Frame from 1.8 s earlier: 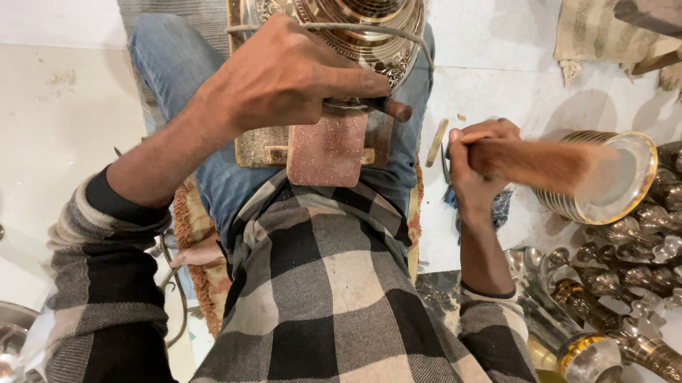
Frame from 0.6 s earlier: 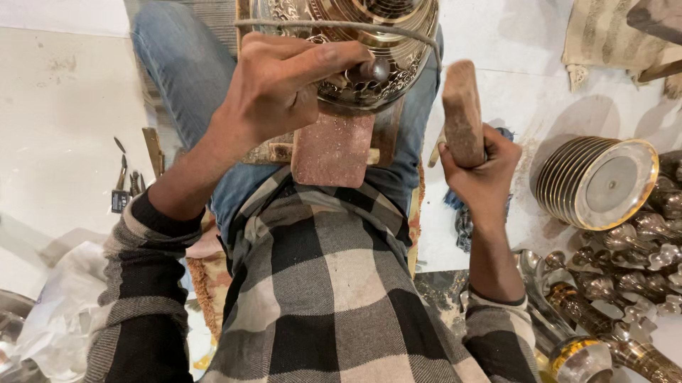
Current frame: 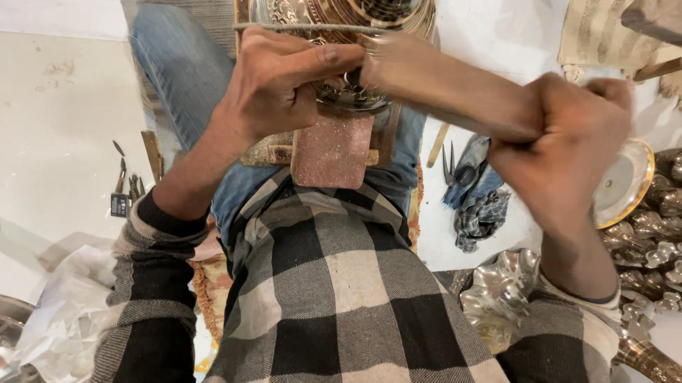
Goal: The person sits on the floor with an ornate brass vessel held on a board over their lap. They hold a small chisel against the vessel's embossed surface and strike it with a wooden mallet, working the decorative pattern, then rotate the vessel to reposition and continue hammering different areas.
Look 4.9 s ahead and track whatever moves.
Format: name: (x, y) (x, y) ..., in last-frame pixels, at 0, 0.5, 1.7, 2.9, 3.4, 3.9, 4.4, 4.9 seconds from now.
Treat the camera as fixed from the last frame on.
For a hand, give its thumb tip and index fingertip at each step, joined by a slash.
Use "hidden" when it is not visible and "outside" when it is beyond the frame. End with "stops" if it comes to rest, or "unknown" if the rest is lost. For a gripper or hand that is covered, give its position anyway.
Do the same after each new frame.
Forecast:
small dark chisel: (354, 79) (361, 76) (362, 72) (373, 84) (331, 70) (280, 54) (286, 49) (356, 95)
wooden mallet stick: (469, 94) (461, 80) (554, 73) (580, 113) (465, 104) (480, 176) (436, 133) (425, 138)
left hand: (312, 62)/(357, 55) (316, 55)/(358, 57) (310, 66)/(355, 52) (352, 101)/(364, 64) (344, 69)/(372, 65) (305, 84)/(291, 44) (304, 73)/(291, 36) (308, 80)/(356, 74)
right hand: (497, 125)/(514, 111) (521, 128)/(531, 121) (501, 117)/(520, 109) (489, 129)/(505, 128) (490, 141)/(512, 121) (390, 145)/(407, 145) (404, 161)/(416, 156) (395, 155)/(403, 156)

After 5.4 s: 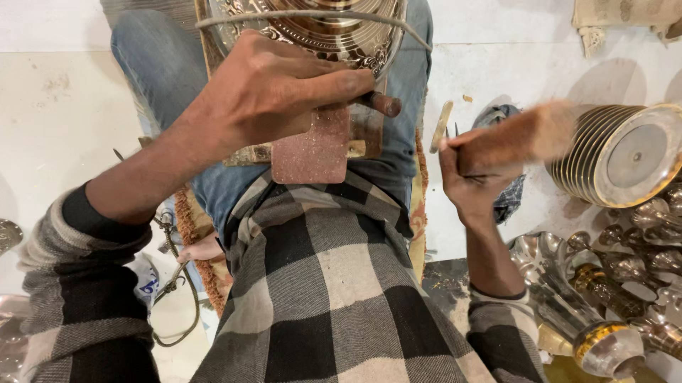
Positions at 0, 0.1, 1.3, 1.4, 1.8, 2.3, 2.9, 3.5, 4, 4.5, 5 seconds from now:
small dark chisel: (371, 100) (371, 96) (365, 94) (366, 93) (370, 93) (373, 95) (374, 96) (368, 84) (366, 78) (359, 80) (359, 68)
wooden mallet stick: (506, 144) (447, 132) (527, 142) (482, 112) (474, 117) (479, 138) (448, 120) (461, 107) (490, 114) (575, 143) (448, 83)
left hand: (336, 84)/(369, 79) (342, 92)/(372, 76) (339, 89)/(366, 71) (338, 85)/(363, 71) (336, 84)/(371, 73) (345, 93)/(373, 73) (351, 93)/(381, 79) (314, 65)/(372, 60) (348, 86)/(372, 54) (338, 79)/(358, 60) (327, 63)/(366, 50)
right hand: (445, 138)/(456, 141) (460, 139)/(471, 137) (464, 128)/(476, 127) (467, 128)/(473, 131) (454, 135)/(466, 137) (451, 141)/(462, 141) (452, 139)/(464, 140) (434, 135)/(445, 139) (459, 131)/(478, 134) (473, 117)/(483, 130) (438, 116)/(452, 121)

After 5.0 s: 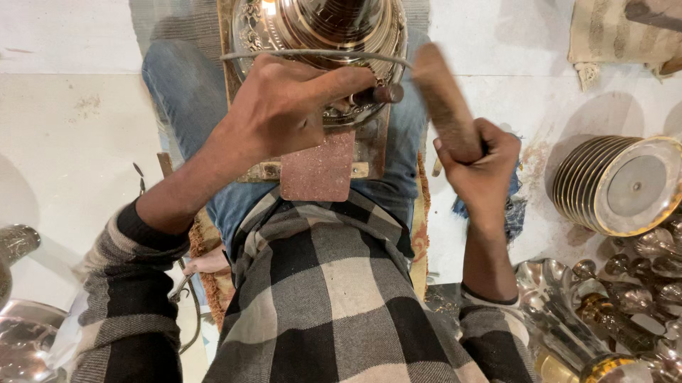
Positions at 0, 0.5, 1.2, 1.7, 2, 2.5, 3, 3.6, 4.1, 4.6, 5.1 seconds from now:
small dark chisel: (364, 97) (367, 108) (372, 114) (373, 117) (374, 118) (373, 118) (373, 114) (366, 112) (360, 87) (356, 96) (354, 103)
wooden mallet stick: (450, 112) (568, 138) (461, 123) (537, 148) (467, 131) (455, 138) (488, 142) (443, 129) (434, 137) (402, 130) (482, 147)
left hand: (335, 91)/(371, 81) (323, 94)/(368, 85) (346, 102)/(377, 96) (332, 99)/(376, 96) (336, 104)/(381, 97) (326, 105)/(375, 98) (311, 97)/(376, 89) (313, 98)/(375, 87) (314, 99)/(362, 67) (307, 92)/(360, 69) (305, 92)/(357, 79)
right hand: (440, 142)/(453, 146) (462, 135)/(473, 139) (464, 155)/(469, 160) (461, 166)/(473, 154) (458, 161)/(468, 161) (465, 160)/(469, 155) (425, 159)/(438, 160) (447, 149)/(462, 146) (392, 167)/(402, 170) (396, 172)/(404, 158) (439, 158)/(450, 154)

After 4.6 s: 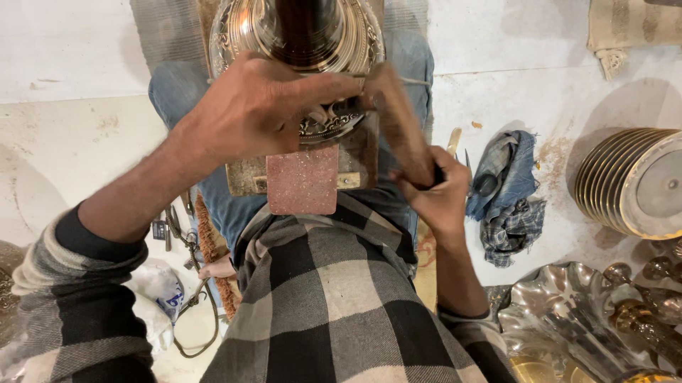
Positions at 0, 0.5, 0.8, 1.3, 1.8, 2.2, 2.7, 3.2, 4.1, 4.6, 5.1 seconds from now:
wooden mallet stick: (405, 133) (489, 147) (465, 129) (489, 142) (448, 135) (462, 152) (464, 135) (534, 139) (530, 125) (530, 135) (441, 124)
left hand: (303, 103)/(350, 77) (301, 103)/(348, 88) (318, 118)/(355, 89) (311, 107)/(357, 90) (301, 109)/(354, 93) (332, 133)/(362, 98) (310, 100)/(364, 82) (309, 111)/(360, 91) (298, 108)/(356, 84) (311, 113)/(359, 87) (307, 106)/(356, 94)
right hand: (400, 176)/(408, 161) (442, 161)/(452, 157) (434, 159)/(443, 163) (436, 163)/(442, 167) (431, 163)/(440, 167) (431, 170)/(442, 167) (418, 164)/(425, 165) (437, 157)/(448, 157) (430, 147)/(446, 151) (428, 153)/(444, 155) (424, 157)/(437, 159)

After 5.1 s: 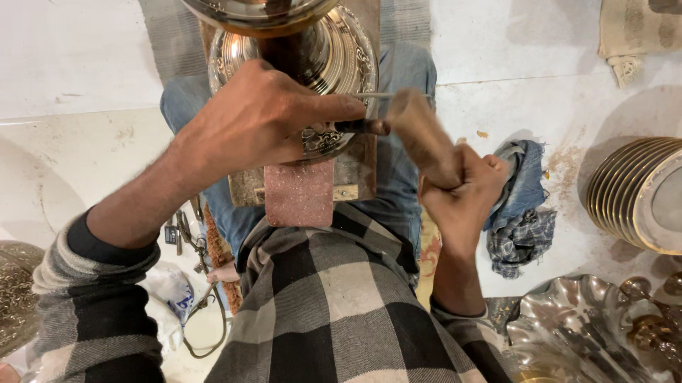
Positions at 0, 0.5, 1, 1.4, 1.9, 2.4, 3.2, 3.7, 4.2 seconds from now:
ornate brass vase: (295, 55) (295, 55) (295, 55) (295, 55) (295, 55) (295, 55) (295, 55) (295, 55) (314, 49)
small dark chisel: (352, 127) (351, 130) (354, 129) (272, 100) (182, 118) (201, 119) (281, 90) (230, 129) hidden
wooden mallet stick: (428, 144) (498, 168) (427, 154) (447, 135) (441, 183) stops
grey rope loop: (360, 95) (360, 95) (360, 95) (360, 95) (360, 95) (360, 95) (360, 95) (298, 173) (307, 171)
small flat yellowish strip: (460, 145) (460, 145) (460, 145) (459, 151) (458, 155) hidden hidden hidden (405, 79)
left hand: (309, 117)/(357, 107) (310, 122)/(357, 106) (309, 121)/(366, 108) (270, 95)/(281, 94) (200, 130)/(187, 101) (203, 124)/(217, 121) (295, 78)/(297, 72) (265, 87)/(274, 81) (388, 73)/outside
right hand: (427, 167)/(440, 169) (427, 166)/(440, 171) (429, 168)/(445, 175) (425, 149)/(438, 143) (449, 149)/(464, 144) (436, 122)/(431, 109) (364, 113)/(322, 107) (378, 92)/(336, 85) (394, 68)/(383, 50)

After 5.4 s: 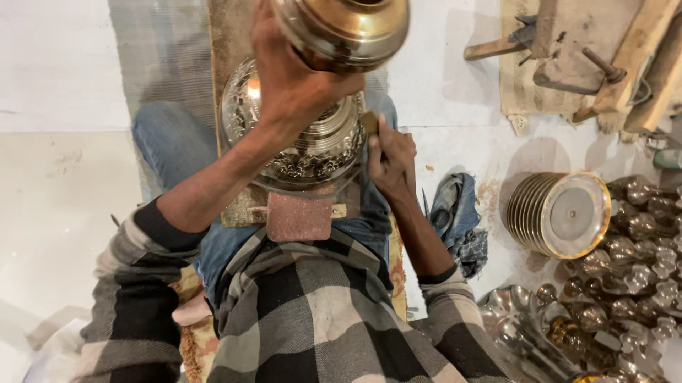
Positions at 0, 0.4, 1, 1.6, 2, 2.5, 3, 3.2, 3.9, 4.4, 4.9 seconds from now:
ornate brass vase: hidden (312, 99) (315, 96) (324, 100) (320, 99) (320, 97) (324, 93) (320, 96) (309, 96) hidden hidden
right hand: (356, 108)/(357, 98) (336, 145)/(313, 140) (303, 185)/(284, 142) (341, 131)/(358, 142) (342, 144)/(334, 146) (327, 165)/(300, 156) (333, 156)/(312, 140) (347, 144)/(325, 128) (326, 147)/(309, 139) (303, 169)/(291, 140) (356, 124)/(322, 127)

